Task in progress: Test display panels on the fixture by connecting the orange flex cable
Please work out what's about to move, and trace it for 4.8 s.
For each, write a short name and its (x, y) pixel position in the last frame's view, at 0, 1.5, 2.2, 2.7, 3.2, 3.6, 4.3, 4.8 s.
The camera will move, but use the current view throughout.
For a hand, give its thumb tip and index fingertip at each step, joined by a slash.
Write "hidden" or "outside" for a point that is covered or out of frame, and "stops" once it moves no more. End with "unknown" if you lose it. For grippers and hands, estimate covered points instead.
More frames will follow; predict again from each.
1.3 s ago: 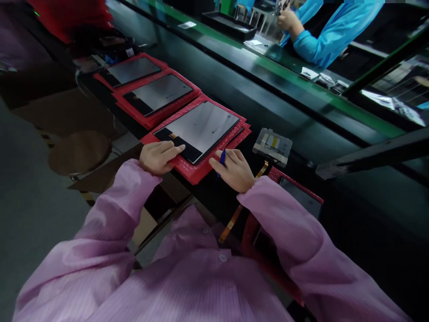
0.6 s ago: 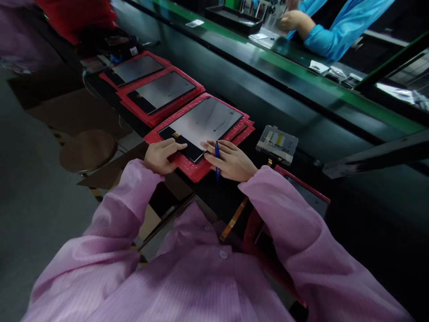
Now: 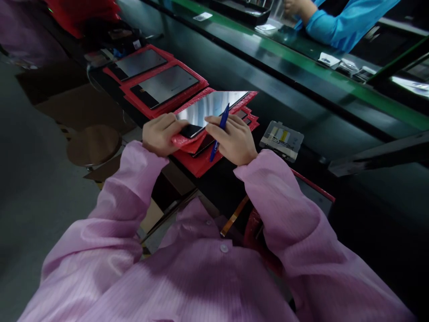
blue pen: (220, 131) (206, 119) (206, 120) (206, 119) (259, 144) (223, 153) (216, 146) (222, 126)
display panel on red bubble wrap: (209, 112) (199, 93) (199, 92) (199, 93) (205, 107) (201, 121) (201, 119) (205, 107)
left hand: (190, 134)/(189, 126) (188, 106)/(183, 101) (187, 107)/(184, 100) (187, 107)/(183, 101) (185, 124)/(188, 115) (183, 147)/(192, 138) (184, 151)/(191, 137) (190, 121)/(188, 113)
right hand: (216, 127)/(205, 131) (186, 117)/(188, 120) (187, 117)/(189, 120) (187, 118)/(189, 122) (244, 125)/(243, 119) (213, 153)/(210, 150) (215, 143)/(205, 146) (213, 119)/(208, 118)

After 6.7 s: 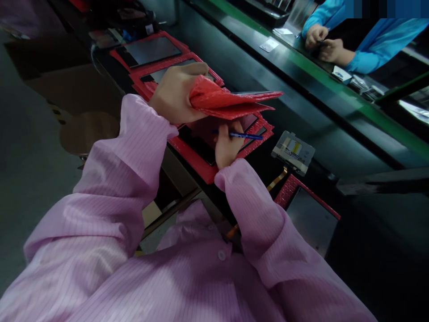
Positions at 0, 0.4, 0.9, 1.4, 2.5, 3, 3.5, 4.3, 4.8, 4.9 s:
blue pen: (243, 136) (224, 134) (223, 132) (223, 133) (222, 132) (230, 133) (221, 134) (222, 134) (311, 183) (333, 219)
display panel on red bubble wrap: (229, 98) (228, 87) (228, 88) (229, 87) (228, 78) (229, 69) (230, 59) (233, 61) (229, 103) (220, 119)
left hand: (223, 110)/(219, 99) (223, 103)/(214, 90) (223, 106)/(213, 96) (226, 109)/(213, 98) (219, 93)/(199, 92) unknown
right hand: (222, 123)/(222, 132) (205, 126)/(212, 135) (206, 125)/(211, 134) (207, 126)/(211, 134) (202, 122)/(210, 133) (213, 121)/(217, 131) (202, 122)/(208, 134) (203, 124)/(209, 134) (273, 162)/(282, 178) (285, 188)/(309, 202)

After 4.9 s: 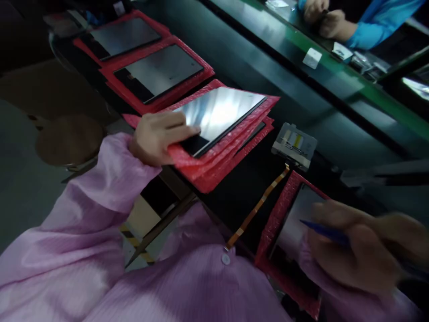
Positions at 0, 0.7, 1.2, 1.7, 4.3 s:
blue pen: (355, 245) outside outside outside outside
display panel on red bubble wrap: (213, 120) (215, 132) stops
display panel on red bubble wrap: (300, 237) (300, 237) (300, 237) (300, 237) (312, 222)
blue pen cap: hidden (260, 271) (294, 312) (305, 316) hidden
left hand: (199, 144)/(201, 131) (256, 276)/(267, 257) outside/(311, 320) outside/(316, 298) (282, 259)/(268, 226)
right hand: (294, 201)/(324, 219) outside outside outside (409, 244)/(407, 227)

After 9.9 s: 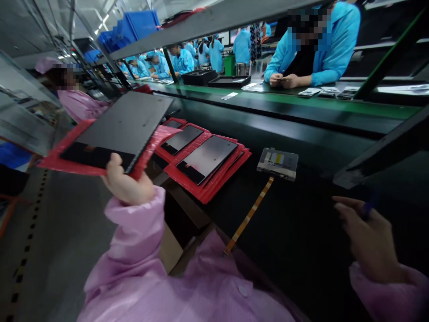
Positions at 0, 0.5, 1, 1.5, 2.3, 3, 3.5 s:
blue pen: (367, 209) (417, 254) outside (417, 279) (346, 313) (375, 309) (363, 301)
display panel on red bubble wrap: hidden (304, 213) (356, 276) (332, 243) (319, 234) stops
blue pen cap: hidden hidden hidden hidden (296, 306) (289, 282) (287, 281)
right hand: (334, 202)/(330, 197) (362, 258)/(344, 215) (403, 296)/(410, 284) (364, 255)/(368, 249) (313, 273)/(304, 300) (337, 260)/(340, 276) (327, 259)/(336, 284)

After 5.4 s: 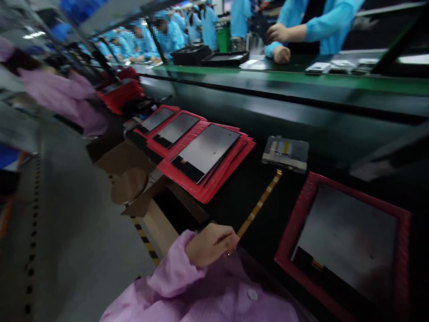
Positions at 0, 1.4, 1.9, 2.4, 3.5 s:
orange flex cable: (256, 209) (264, 178) (270, 186) (263, 200) (286, 178)
left hand: (238, 235)/(235, 251) (245, 196)/(254, 196) (248, 201)/(256, 199) (251, 203)/(256, 207) (288, 197)/(287, 193)

